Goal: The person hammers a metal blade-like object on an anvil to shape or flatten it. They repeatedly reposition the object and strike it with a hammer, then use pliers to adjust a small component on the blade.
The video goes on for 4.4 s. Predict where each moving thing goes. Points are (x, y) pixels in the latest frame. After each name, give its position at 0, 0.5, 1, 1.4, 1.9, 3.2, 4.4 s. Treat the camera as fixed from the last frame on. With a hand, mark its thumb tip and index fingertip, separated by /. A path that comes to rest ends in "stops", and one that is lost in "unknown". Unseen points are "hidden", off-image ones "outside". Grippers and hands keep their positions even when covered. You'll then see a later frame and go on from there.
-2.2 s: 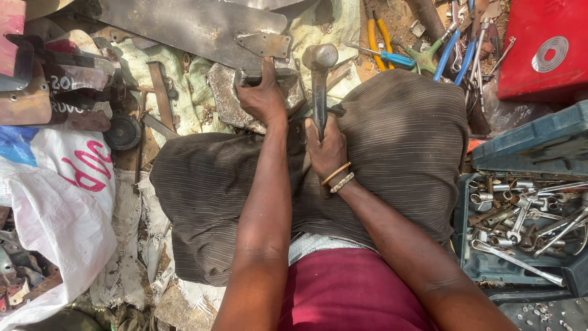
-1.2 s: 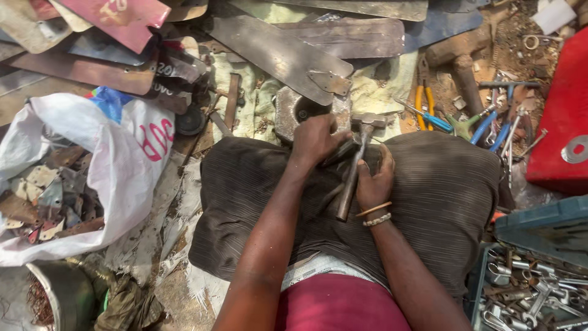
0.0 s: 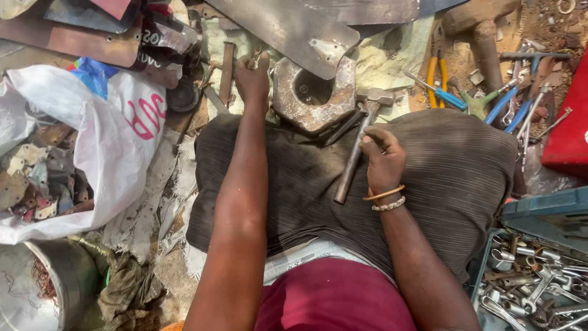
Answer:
metal-handled hammer: (359, 143) (359, 143) (359, 143) (359, 143) (359, 143) (382, 150) (368, 98)
grey fan blade: (280, 23) (271, 64) hidden hidden hidden hidden hidden
purple-brown ribbed fan blade: (354, 7) (354, 7) (354, 7) outside (310, 26) (257, 77) (259, 79)
left hand: (257, 56)/(248, 61) (243, 63)/(240, 62) unknown
right hand: (363, 140)/(366, 130) (360, 137)/(361, 130) (353, 148)/(353, 141) (352, 143)/(352, 136) (400, 126)/(365, 113) (370, 145)/(380, 133) (351, 140)/(361, 143)

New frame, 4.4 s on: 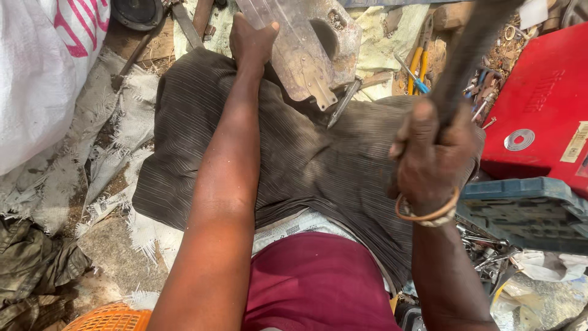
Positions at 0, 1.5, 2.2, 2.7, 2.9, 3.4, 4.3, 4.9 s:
metal-handled hammer: (455, 78) (394, 91) (365, 138) (365, 142) (363, 140) (363, 141) (364, 138) (364, 144)
purple-brown ribbed fan blade: (278, 28) (278, 33) (287, 44) (302, 67) (309, 79) (309, 79) (294, 41) (296, 42)
small white cylindrical part: hidden hidden (308, 180) (308, 180) (308, 180) (339, 148) hidden hidden
left hand: (275, 31)/(247, 25) (274, 36)/(235, 28) (264, 37)/(249, 39) unknown
right hand: (418, 119)/(412, 124) (365, 130)/(365, 145) (359, 136)/(354, 152) (363, 135)/(357, 151) (363, 135)/(357, 151) (363, 134)/(358, 150) (363, 129)/(359, 145) (361, 137)/(357, 152)

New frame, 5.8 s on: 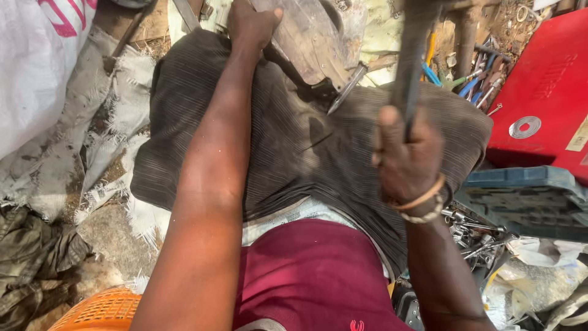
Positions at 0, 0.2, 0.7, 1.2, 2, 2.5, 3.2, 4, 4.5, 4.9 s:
metal-handled hammer: (408, 78) (525, 123) (504, 96) (382, 149) (339, 116) (348, 122) (365, 125) (383, 100) (377, 107) (377, 107)
purple-brown ribbed fan blade: (299, 29) (296, 37) (288, 31) (293, 31) (295, 41) (299, 45) (290, 39) outside outside outside
steel punch: (346, 88) (346, 88) (346, 88) (346, 88) (346, 88) (346, 88) (346, 88) (346, 88) (351, 103) (346, 100)
left hand: (279, 25)/(254, 18) (280, 28)/(252, 17) (279, 31)/(258, 20) (276, 28)/(260, 24) (282, 30)/(250, 12) (280, 30)/(242, 10) (278, 31)/(249, 18) outside (338, 117)/(336, 110) (339, 110)/(336, 94)
right hand: (393, 133)/(391, 147) (434, 122)/(419, 127) (418, 120)/(406, 130) (381, 150)/(374, 164) (342, 141)/(348, 157) (344, 137)/(349, 152) (356, 127)/(354, 144) (368, 100)/(367, 106) (371, 108)/(391, 96) (370, 106)/(389, 96)

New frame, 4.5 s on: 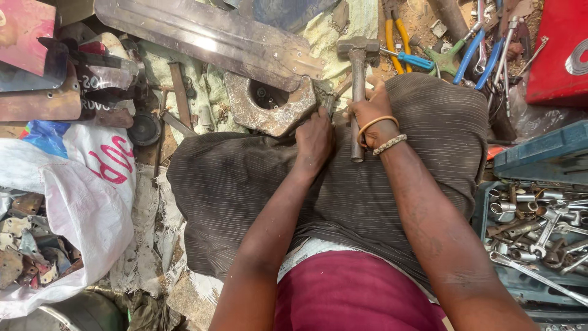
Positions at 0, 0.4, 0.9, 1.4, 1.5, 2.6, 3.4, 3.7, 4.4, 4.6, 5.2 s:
metal-handled hammer: (358, 94) (358, 94) (356, 88) (362, 93) (362, 94) (367, 89) outside (305, 39) (310, 32) outside outside
steel punch: (327, 107) (301, 121) (231, 19) (248, 28) (248, 29) (248, 27) (286, 34) (293, 32) (265, 18) (277, 26) (279, 25)
left hand: (329, 121)/(323, 117) (307, 128)/(300, 113) (253, 35)/(246, 17) (264, 36)/(260, 18) (264, 35)/(260, 18) (264, 39)/(263, 18) (297, 48)/(294, 27) (300, 49)/(295, 30) (288, 37)/(283, 28) (287, 42)/(287, 37) (298, 42)/(286, 26)
right hand: (349, 100)/(370, 72) (346, 99)/(368, 74) (342, 104)/(365, 72) (347, 104)/(369, 70) (346, 105)/(368, 71) (355, 88)/(358, 85) (408, 22)/outside (303, 75)/(321, 42) (311, 65)/(327, 33) outside outside

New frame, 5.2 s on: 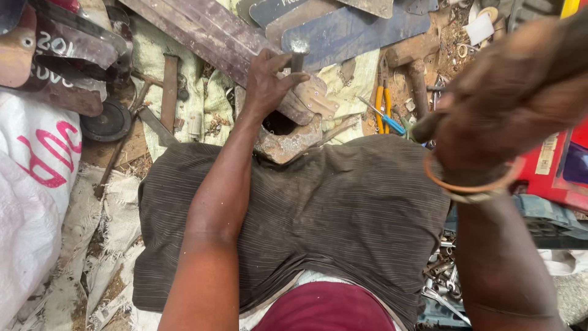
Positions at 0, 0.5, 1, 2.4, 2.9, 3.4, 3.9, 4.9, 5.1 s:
metal-handled hammer: (551, 60) (498, 54) (471, 51) (363, 145) (361, 143) (363, 138) (342, 117) (334, 127) (334, 127)
purple-brown ribbed fan blade: (213, 37) (213, 37) (213, 37) (246, 53) (232, 54) (253, 58) (255, 61) (248, 62) (248, 62)
steel punch: (298, 59) (301, 67) (298, 63) (188, 58) (184, 68) (200, 58) (205, 57) (308, 59) (307, 59)
left hand: (310, 80)/(300, 61) (305, 84)/(303, 78) (306, 85)/(299, 67) (222, 57)/(200, 57) (218, 59)/(190, 67) (232, 59)/(189, 57) (239, 62)/(212, 52) (318, 73)/(313, 57) (318, 75)/(311, 57)
right hand: (448, 60)/(504, 14) (421, 61)/(449, 25) (405, 84)/(443, 53) (354, 144)/(353, 145) (352, 142)/(353, 144) (355, 139)/(356, 135) (336, 130)/(346, 129) (325, 139)/(333, 138) (327, 142)/(334, 141)

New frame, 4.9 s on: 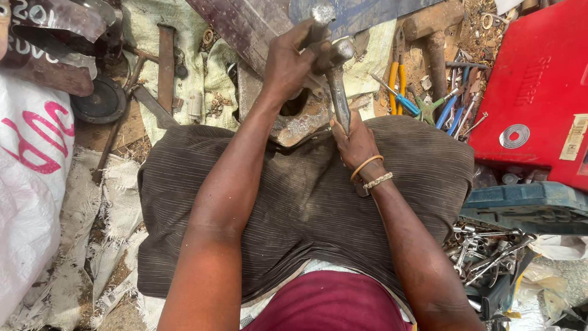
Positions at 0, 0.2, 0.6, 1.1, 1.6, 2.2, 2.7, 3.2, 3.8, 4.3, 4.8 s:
metal-handled hammer: (341, 106) (341, 106) (343, 105) (410, 123) (568, 166) (373, 127) (358, 123) (355, 123) (366, 123) (519, 84) (546, 150)
purple-brown ribbed fan blade: (248, 28) (248, 28) (248, 28) (248, 28) (248, 28) (271, 42) (261, 31) (252, 22) stops
steel punch: (317, 28) (316, 27) (318, 25) (327, 37) (324, 43) (273, 28) (174, 7) (305, 26) (313, 36) (318, 40) (317, 35)
left hand: (327, 44)/(322, 25) (327, 47)/(320, 25) (328, 49)/(324, 29) (329, 61)/(325, 36) (328, 61)/(324, 42) (261, 14)/(268, 16) (205, 3)/(203, 9) (317, 39)/(319, 26) (327, 51)/(322, 43) (323, 59)/(320, 53) (327, 59)/(318, 38)
right hand: (331, 119)/(340, 118) (332, 122)/(340, 121) (333, 122)/(339, 120) (529, 87)/(527, 81) (498, 78)/(503, 66) (361, 129)/(363, 136) (346, 131)/(351, 138) (344, 133)/(348, 138) (359, 129)/(361, 134) (424, 93)/(431, 86) (537, 129)/(530, 134)

